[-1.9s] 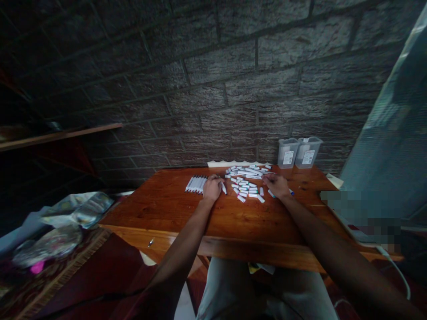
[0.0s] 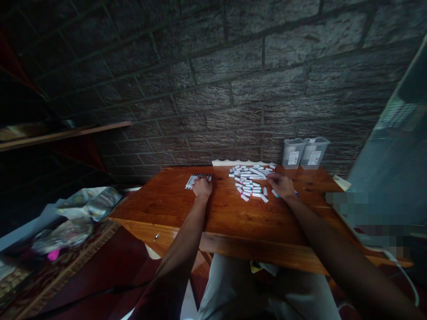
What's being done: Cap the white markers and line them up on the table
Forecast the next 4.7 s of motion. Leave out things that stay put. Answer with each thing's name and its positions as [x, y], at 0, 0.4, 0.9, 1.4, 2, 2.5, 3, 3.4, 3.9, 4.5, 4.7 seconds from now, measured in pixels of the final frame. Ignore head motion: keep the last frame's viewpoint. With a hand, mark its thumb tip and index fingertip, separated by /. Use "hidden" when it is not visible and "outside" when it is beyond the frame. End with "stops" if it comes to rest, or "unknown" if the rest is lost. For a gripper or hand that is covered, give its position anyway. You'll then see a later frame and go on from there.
white marker: [259, 174] [259, 174] [260, 178] [260, 177] [252, 182] [227, 177] [216, 179] [210, 179] [205, 181] stops
left hand: [209, 181]/[207, 180] [212, 178]/[211, 175] [233, 184]/[232, 187] [216, 181]/[213, 179] [245, 185]/[247, 179] [231, 179]/[235, 175] [221, 183]/[223, 178] [212, 182]/[216, 181] [228, 183]/[232, 180] [223, 182]/[222, 180] [221, 181]/[220, 179]
right hand: [268, 178]/[267, 177] [266, 181]/[264, 177] [266, 182]/[265, 181] [265, 178]/[265, 177] [254, 184]/[252, 181] [271, 168]/[268, 172] [271, 170]/[269, 176] [267, 173]/[265, 178] stops

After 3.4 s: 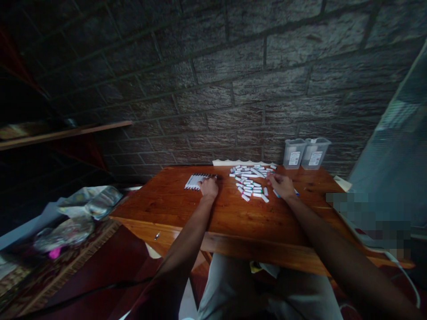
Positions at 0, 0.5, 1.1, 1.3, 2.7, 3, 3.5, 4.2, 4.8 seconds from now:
white marker: hidden hidden hidden hidden [250, 175] [243, 179] [230, 180] [207, 179] [206, 178]
left hand: [213, 182]/[217, 181] [228, 183]/[232, 180] [224, 182]/[223, 180] [222, 181]/[221, 179] [234, 182]/[235, 181] [237, 180]/[233, 182] [229, 175]/[226, 178] [217, 183]/[213, 183] [221, 182]/[213, 181]
right hand: [268, 173]/[266, 178] [267, 174]/[265, 179] [267, 175]/[265, 180] [267, 174]/[265, 180] [260, 181]/[255, 181] [252, 186]/[248, 185] [247, 193]/[242, 188] [262, 179]/[260, 180] [263, 178]/[262, 183]

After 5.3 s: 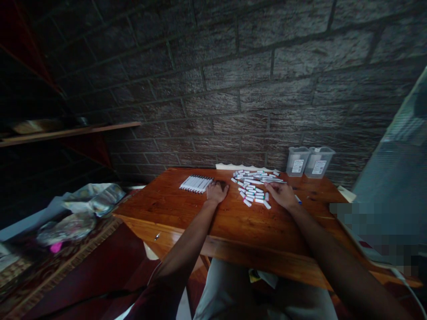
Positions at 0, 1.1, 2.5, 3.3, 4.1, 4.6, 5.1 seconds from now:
white marker: hidden [256, 183] [231, 186] [206, 192] [207, 190] [209, 186] [209, 186]
left hand: [228, 185]/[221, 186] [229, 185]/[220, 184] [231, 182]/[233, 180] [228, 187]/[224, 187] [228, 185]/[220, 183] stops

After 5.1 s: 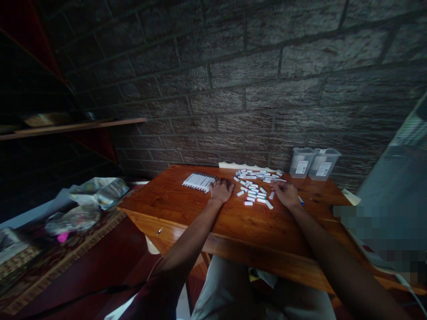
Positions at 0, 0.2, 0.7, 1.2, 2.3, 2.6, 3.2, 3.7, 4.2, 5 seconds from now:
white marker: hidden hidden [276, 181] [280, 184] [257, 182] [257, 186] [248, 182] [241, 182] [226, 180] [216, 183]
left hand: [233, 184]/[225, 182] [235, 184]/[227, 183] [233, 183]/[226, 183] [231, 182]/[225, 183] [244, 185]/[246, 182] [250, 188]/[253, 184] [246, 187]/[249, 182] [245, 192]/[248, 189] [226, 181]/[229, 177] [234, 186]/[226, 186]
right hand: [273, 181]/[270, 187] [272, 181]/[270, 187] [273, 182]/[270, 187] [278, 182]/[276, 181] [263, 186]/[261, 183] [259, 188]/[259, 185] [262, 187]/[261, 188] [268, 185]/[266, 187] [268, 185]/[266, 187] [267, 185]/[266, 191]

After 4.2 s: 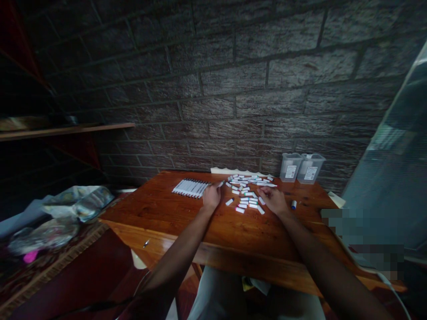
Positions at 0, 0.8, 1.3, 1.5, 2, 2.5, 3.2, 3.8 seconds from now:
white marker: [219, 186] [208, 189] [206, 190] [203, 190] stops
left hand: [218, 187]/[222, 183] [226, 192]/[218, 192] [226, 192]/[216, 191] [228, 193]/[220, 188] [227, 191]/[218, 189] [231, 190]/[231, 191] [236, 193]/[233, 198] [235, 192]/[233, 197]
right hand: [259, 190]/[258, 193] [259, 190]/[258, 196] [259, 191]/[259, 196] [259, 191]/[259, 197] [260, 191]/[260, 196] [259, 190]/[260, 197] [267, 187]/[266, 182] [268, 191]/[267, 191]

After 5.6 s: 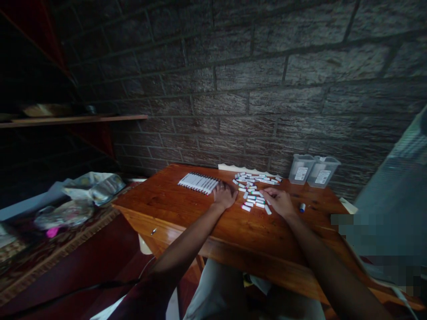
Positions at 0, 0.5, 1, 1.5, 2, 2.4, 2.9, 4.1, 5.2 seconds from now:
white marker: hidden hidden [269, 182] [266, 182] [254, 189] [232, 179] [214, 183] [212, 186] [211, 185]
left hand: [237, 191]/[229, 187] [235, 187]/[227, 187] [234, 183]/[231, 183] [234, 182]/[234, 184] [248, 192]/[251, 186] [230, 182]/[230, 180] [231, 189]/[226, 182] stops
right hand: [262, 192]/[262, 194] [262, 192]/[262, 194] [267, 190]/[266, 191] [272, 187]/[271, 186] [258, 192]/[256, 187] [261, 192]/[261, 185] [262, 191]/[262, 189] [263, 191]/[261, 191] [259, 184]/[256, 184]

